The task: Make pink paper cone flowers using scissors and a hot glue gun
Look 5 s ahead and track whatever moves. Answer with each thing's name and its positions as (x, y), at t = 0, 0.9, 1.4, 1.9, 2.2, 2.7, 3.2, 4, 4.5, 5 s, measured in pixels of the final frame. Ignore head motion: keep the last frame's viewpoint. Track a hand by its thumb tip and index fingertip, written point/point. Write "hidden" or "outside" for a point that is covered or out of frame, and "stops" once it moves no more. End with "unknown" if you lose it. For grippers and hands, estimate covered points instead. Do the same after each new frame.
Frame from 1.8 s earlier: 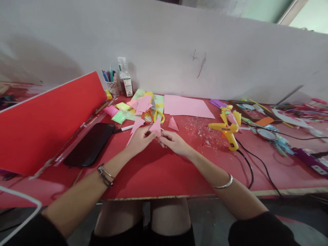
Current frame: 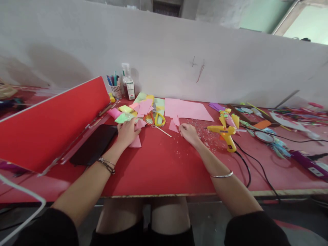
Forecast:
pink paper triangle: (176, 121) (156, 141) (156, 142) (160, 144) (160, 145) (159, 144) (159, 145) (158, 144) (157, 145) (157, 140)
thin wooden stick: (162, 131) (162, 131) (162, 131) (165, 131) (168, 133) (181, 137) (168, 149) (159, 147) (156, 146) hidden
left hand: (138, 128)/(137, 119) (143, 124)/(142, 114) (161, 147)/(160, 136) (160, 144)/(162, 137) (160, 142)/(161, 134) (153, 132)/(151, 120) (156, 148)/(160, 146) (158, 147)/(158, 147) (158, 148)/(158, 146) (157, 146)/(153, 146)
right hand: (180, 127)/(181, 133) (165, 142)/(169, 149) (166, 135)/(165, 134) (176, 136)/(172, 136) (177, 142)/(177, 141) (205, 146)/(204, 149) (181, 150)/(179, 153) (160, 149)/(158, 149) (162, 147)/(160, 148) (159, 147)/(158, 147)

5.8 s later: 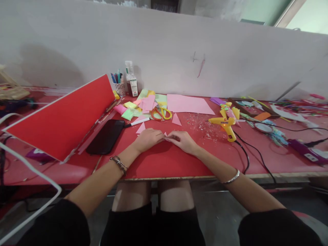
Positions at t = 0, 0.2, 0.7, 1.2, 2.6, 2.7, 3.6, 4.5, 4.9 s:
pink paper triangle: (165, 135) (165, 137) (167, 139) (168, 139) (166, 130) stops
thin wooden stick: hidden hidden hidden hidden (155, 137) (154, 137) (161, 135) (163, 133) (166, 135)
left hand: (165, 139)/(163, 138) (165, 140)/(163, 139) (166, 141)/(165, 140) (165, 143)/(165, 140) (167, 133)/(166, 145) (168, 132)/(169, 142) (167, 134)/(162, 143) (167, 134)/(159, 144) (166, 133)/(162, 144)
right hand: (167, 139)/(165, 140) (168, 141)/(166, 142) (170, 142)/(166, 142) (169, 141)/(167, 143) (171, 133)/(172, 138) (169, 134)/(170, 138) (166, 136)/(172, 140) (168, 134)/(169, 137) (168, 135)/(173, 137)

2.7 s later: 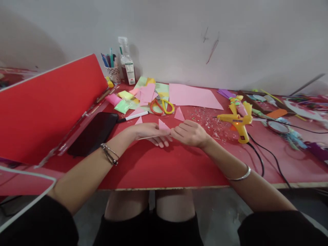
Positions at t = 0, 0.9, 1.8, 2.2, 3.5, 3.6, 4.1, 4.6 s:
pink paper triangle: (164, 126) (165, 130) (164, 128) (164, 129) (171, 134) (171, 134) (167, 135) (170, 133)
thin wooden stick: (153, 137) (162, 134) (163, 131) (167, 133) hidden hidden hidden hidden
left hand: (170, 131)/(171, 143) (168, 134)/(162, 142) (169, 133)/(159, 144) (167, 132)/(162, 144) (167, 134)/(162, 136) (166, 134)/(162, 136) (166, 135)/(159, 141) (160, 128)/(160, 133)
right hand: (171, 134)/(172, 137) (168, 135)/(174, 139) (169, 133)/(171, 135) (169, 134)/(175, 135) (172, 134)/(179, 142) (171, 134)/(177, 143) (168, 137)/(172, 137) (170, 133)/(175, 145)

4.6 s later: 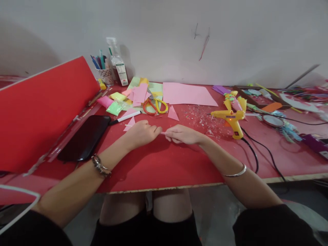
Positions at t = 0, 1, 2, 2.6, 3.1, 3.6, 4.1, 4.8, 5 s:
pink paper triangle: (162, 133) (162, 132) (162, 131) (162, 132) (152, 123) (144, 120) (155, 126) stops
pink paper triangle: (173, 113) (173, 113) (173, 113) (173, 113) (173, 113) (173, 113) (171, 113) (154, 114) (150, 114)
thin wooden stick: hidden hidden hidden hidden (163, 126) (173, 104) (174, 105) (156, 103) (151, 115)
left hand: (153, 128)/(153, 133) (154, 127)/(152, 131) (158, 125)/(152, 130) (154, 125)/(151, 130) (146, 119)/(143, 122) (146, 120)/(138, 125) (150, 124)/(147, 116) (152, 116)/(150, 122) (145, 115)/(145, 117)
right hand: (162, 132)/(168, 144) (162, 133)/(166, 144) (163, 132)/(169, 140) (163, 132)/(167, 142) (168, 129)/(169, 131) (177, 117)/(178, 113) (176, 118)/(177, 120) (168, 118)/(165, 120) (168, 123)/(165, 125)

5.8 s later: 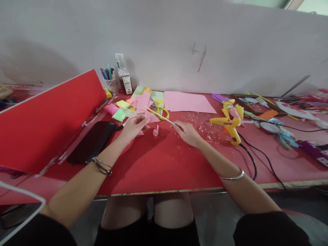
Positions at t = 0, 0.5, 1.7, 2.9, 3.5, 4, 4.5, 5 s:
pink paper triangle: (151, 118) (152, 122) (158, 127) (155, 134) (157, 140) (155, 134) (161, 144) (156, 137)
thin wooden stick: (160, 116) (157, 126) (172, 132) (189, 132) (189, 136) (192, 129) (193, 132) (193, 135)
left hand: (150, 119)/(147, 122) (150, 119)/(146, 124) (159, 128)/(153, 129) (163, 141)/(156, 148) (162, 149)/(149, 154) (162, 138)/(163, 148) (158, 145)/(157, 148) (163, 142)/(158, 151)
right hand: (173, 125)/(170, 130) (175, 124)/(169, 123) (165, 134)/(166, 132) (160, 141)/(162, 141) (162, 143)/(161, 147) (162, 137)/(165, 140) (164, 144)/(169, 152) (164, 142)/(164, 142)

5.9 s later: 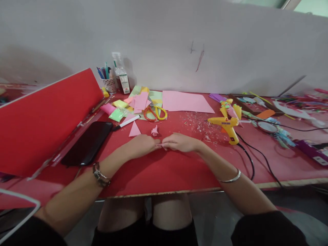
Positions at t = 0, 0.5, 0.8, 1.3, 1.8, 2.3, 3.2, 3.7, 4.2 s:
pink paper triangle: (160, 145) (157, 141) (159, 143) (163, 143) (162, 142) (161, 136) (158, 134) (157, 136) (160, 133)
thin wooden stick: (191, 132) (192, 130) (193, 138) (185, 137) (177, 137) (170, 137) (172, 115) stops
left hand: (161, 146)/(154, 150) (160, 142)/(152, 149) (159, 145)/(153, 152) (156, 141)/(153, 142) (157, 140)/(153, 141) (154, 135)/(152, 135) (161, 138)/(161, 132) (162, 138)/(163, 134) (162, 133)/(161, 135)
right hand: (161, 146)/(165, 152) (162, 140)/(159, 140) (160, 145)/(161, 147) (163, 144)/(166, 151) (163, 143)/(166, 151) (165, 141)/(169, 144) (161, 133)/(160, 122) (161, 135)/(160, 127) (165, 131)/(160, 131)

